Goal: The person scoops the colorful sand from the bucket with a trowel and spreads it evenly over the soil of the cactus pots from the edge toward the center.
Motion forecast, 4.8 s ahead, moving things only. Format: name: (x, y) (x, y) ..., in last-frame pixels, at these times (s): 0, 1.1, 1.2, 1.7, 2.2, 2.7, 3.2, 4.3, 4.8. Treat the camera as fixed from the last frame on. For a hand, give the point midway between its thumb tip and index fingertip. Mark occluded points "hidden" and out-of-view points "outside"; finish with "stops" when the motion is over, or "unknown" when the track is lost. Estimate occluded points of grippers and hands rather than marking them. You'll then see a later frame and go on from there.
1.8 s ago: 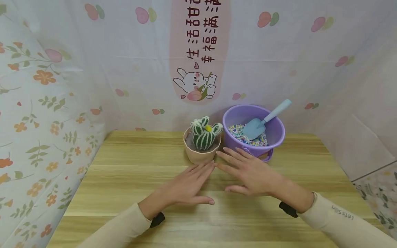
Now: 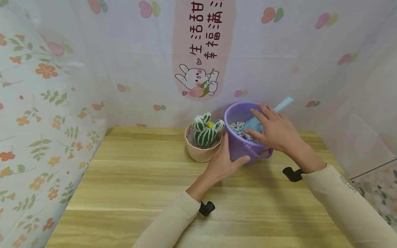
light blue trowel: (267, 118) (267, 118) (267, 118) (265, 118) (264, 117) (261, 115) (264, 112) (266, 107) (267, 108)
right hand: (251, 121) (278, 104) (284, 101) (291, 100) (282, 97) (272, 99) (276, 95) (274, 91) (273, 93)

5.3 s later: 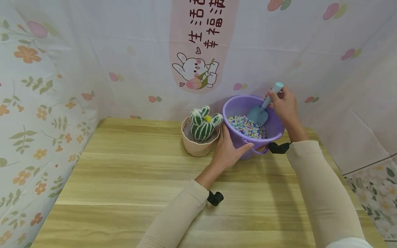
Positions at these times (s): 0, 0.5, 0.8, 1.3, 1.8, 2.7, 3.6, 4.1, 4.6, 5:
light blue trowel: (265, 106) (261, 109) (261, 110) (259, 111) (256, 116) (257, 117) (258, 111) (260, 110) (265, 111) (269, 113)
right hand: (272, 90) (270, 93) (269, 94) (266, 96) (262, 99) (262, 100) (269, 94) (274, 93) (283, 94) (289, 96)

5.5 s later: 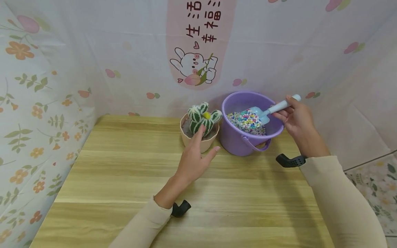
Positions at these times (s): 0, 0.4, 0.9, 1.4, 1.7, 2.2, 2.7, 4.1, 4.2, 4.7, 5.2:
light blue trowel: (269, 112) (268, 115) (267, 119) (262, 125) (258, 129) (255, 134) (253, 138) (246, 141) (245, 141) (246, 141) (242, 139)
left hand: (213, 135) (204, 136) (194, 132) (192, 131) (191, 128) (193, 129) (194, 131) (194, 141) (194, 143) (191, 139) (192, 139)
right hand: (290, 96) (293, 99) (292, 104) (287, 111) (284, 116) (281, 122) (279, 127) (270, 133) (270, 132) (270, 132) (264, 131)

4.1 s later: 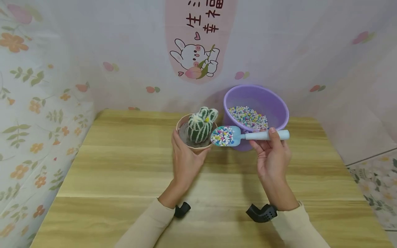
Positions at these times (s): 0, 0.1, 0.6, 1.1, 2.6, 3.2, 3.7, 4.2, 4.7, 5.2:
light blue trowel: (248, 136) (248, 136) (249, 136) (244, 135) (240, 129) (241, 127) stops
right hand: (274, 128) (274, 128) (273, 127) (268, 126) (259, 118) (260, 115) (260, 115) stops

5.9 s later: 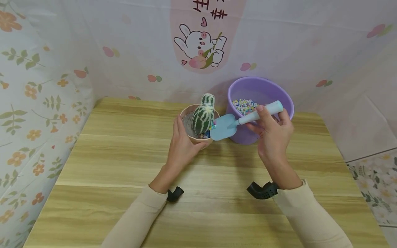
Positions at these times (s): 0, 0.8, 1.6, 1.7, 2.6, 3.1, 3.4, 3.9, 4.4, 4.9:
light blue trowel: (244, 120) (247, 115) (277, 89) (278, 89) (274, 87) (269, 88) (266, 89) (260, 89) (254, 92) (253, 94)
right hand: (264, 107) (268, 100) (307, 73) (308, 73) (294, 71) (286, 72) (281, 73) (268, 78) (259, 85) (258, 86)

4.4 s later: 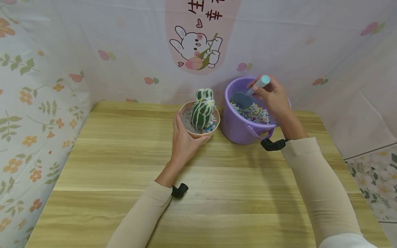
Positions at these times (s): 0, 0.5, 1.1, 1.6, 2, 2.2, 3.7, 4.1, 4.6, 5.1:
light blue trowel: (251, 92) (249, 94) (254, 97) (258, 99) (259, 100) (259, 100) (263, 92) (270, 90) (269, 92) (263, 97)
right hand: (256, 85) (255, 86) (261, 81) (269, 80) (272, 81) (273, 81) (286, 76) (296, 74) (297, 77) (290, 81)

